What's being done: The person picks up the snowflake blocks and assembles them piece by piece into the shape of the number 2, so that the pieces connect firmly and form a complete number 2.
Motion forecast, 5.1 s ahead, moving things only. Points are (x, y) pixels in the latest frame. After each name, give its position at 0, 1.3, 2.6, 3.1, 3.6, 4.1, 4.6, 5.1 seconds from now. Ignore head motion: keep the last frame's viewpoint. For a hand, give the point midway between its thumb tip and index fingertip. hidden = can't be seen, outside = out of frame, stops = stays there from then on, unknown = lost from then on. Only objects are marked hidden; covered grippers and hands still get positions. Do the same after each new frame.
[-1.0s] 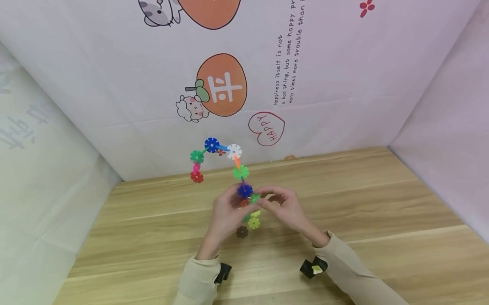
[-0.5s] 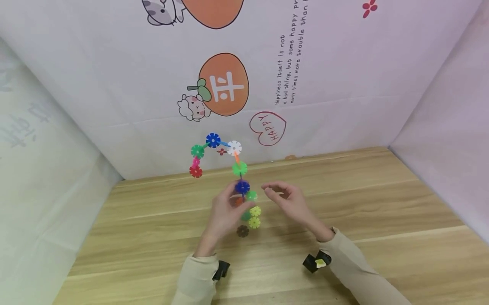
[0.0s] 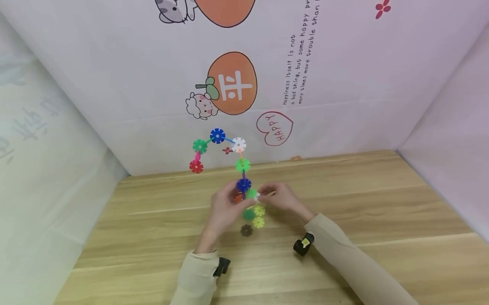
multicolored snowflake block chain: (243, 165) (244, 165) (248, 168) (252, 170) (253, 168) (251, 165) (250, 162) (242, 160)
white snowflake block: (258, 196) (259, 194) (263, 193) (263, 193) (265, 192) (267, 189) (267, 188) (259, 186)
right hand: (264, 195) (262, 195) (269, 192) (269, 194) (269, 192) (270, 190) (270, 188) (273, 183)

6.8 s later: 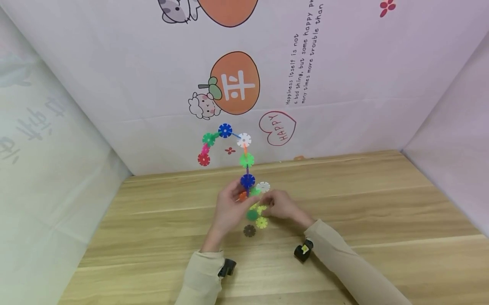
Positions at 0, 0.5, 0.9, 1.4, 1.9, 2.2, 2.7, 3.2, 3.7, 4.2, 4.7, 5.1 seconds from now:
multicolored snowflake block chain: (247, 160) (246, 160) (245, 159) (246, 162) (250, 165) (255, 167) (255, 167) (251, 162) (246, 160) stops
yellow snowflake block: (263, 209) (263, 211) (271, 193) (276, 184) (274, 186) (274, 189) (272, 191) (271, 188) (270, 183) stops
right hand: (266, 210) (268, 208) (275, 190) (281, 184) (280, 188) (280, 190) (277, 190) (276, 188) (282, 179) (277, 189) (269, 201) (264, 209)

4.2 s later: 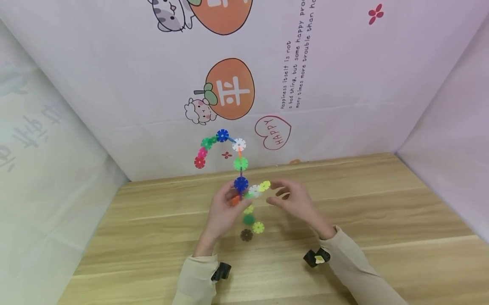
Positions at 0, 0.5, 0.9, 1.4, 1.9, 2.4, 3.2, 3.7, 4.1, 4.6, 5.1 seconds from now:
yellow snowflake block: (258, 227) (258, 227) (258, 227) (256, 226) (256, 226) (259, 221) (280, 182) (277, 183) stops
right hand: (273, 192) (265, 205) (260, 212) (259, 225) (258, 229) (263, 217) (286, 180) (284, 181) stops

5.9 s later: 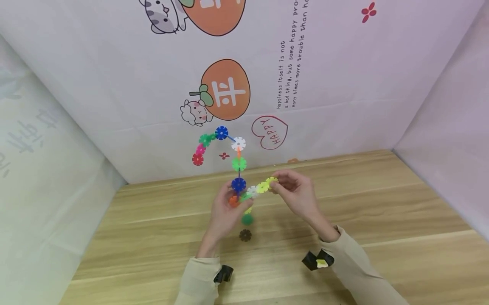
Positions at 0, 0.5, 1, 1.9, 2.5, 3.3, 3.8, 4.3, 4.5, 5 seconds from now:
multicolored snowflake block chain: (240, 164) (240, 163) (233, 162) (232, 161) (231, 161) (234, 162) (232, 161) (230, 163) (232, 164) (237, 167)
white snowflake block: (253, 191) (250, 192) (246, 189) (245, 188) (245, 188) (247, 189) (245, 189) (241, 191) (242, 192) (243, 195)
yellow snowflake block: (262, 187) (260, 187) (256, 184) (255, 184) (255, 183) (256, 185) (254, 185) (250, 186) (251, 187) (252, 192)
yellow snowflake block: (271, 182) (270, 182) (266, 179) (264, 179) (264, 179) (266, 179) (264, 179) (259, 181) (259, 183) (261, 188)
green snowflake block: (248, 219) (248, 219) (248, 219) (248, 219) (244, 218) (247, 218) (264, 197) (273, 182) stops
left hand: (253, 192) (252, 192) (248, 191) stops
right hand: (276, 181) (275, 181) (281, 174) (250, 211) (251, 222) (255, 218) (269, 198) (280, 182) stops

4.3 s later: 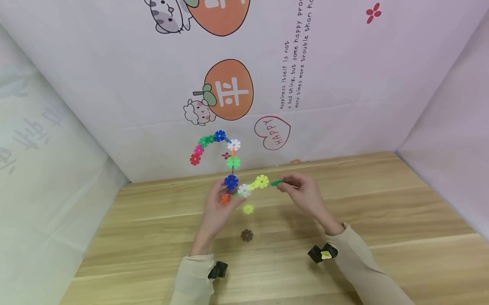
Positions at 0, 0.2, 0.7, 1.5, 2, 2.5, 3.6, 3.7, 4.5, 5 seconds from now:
multicolored snowflake block chain: (233, 163) (235, 164) (239, 167) (242, 168) (243, 169) (237, 165) (234, 162) stops
right hand: (282, 183) (284, 182) (283, 184) (281, 187) (278, 186) (279, 181) (260, 193) (258, 194) (252, 205) (251, 208)

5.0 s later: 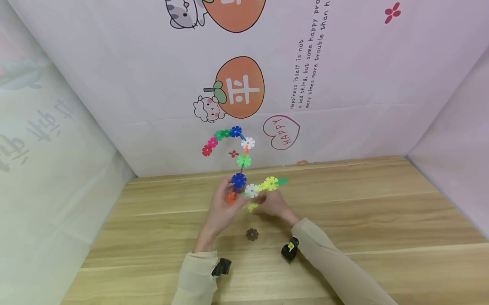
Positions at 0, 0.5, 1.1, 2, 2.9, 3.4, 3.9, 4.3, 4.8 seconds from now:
yellow snowflake block: (253, 207) (254, 206) (262, 198) (293, 176) stops
right hand: (258, 208) (260, 205) (271, 196) (299, 175) (298, 176) stops

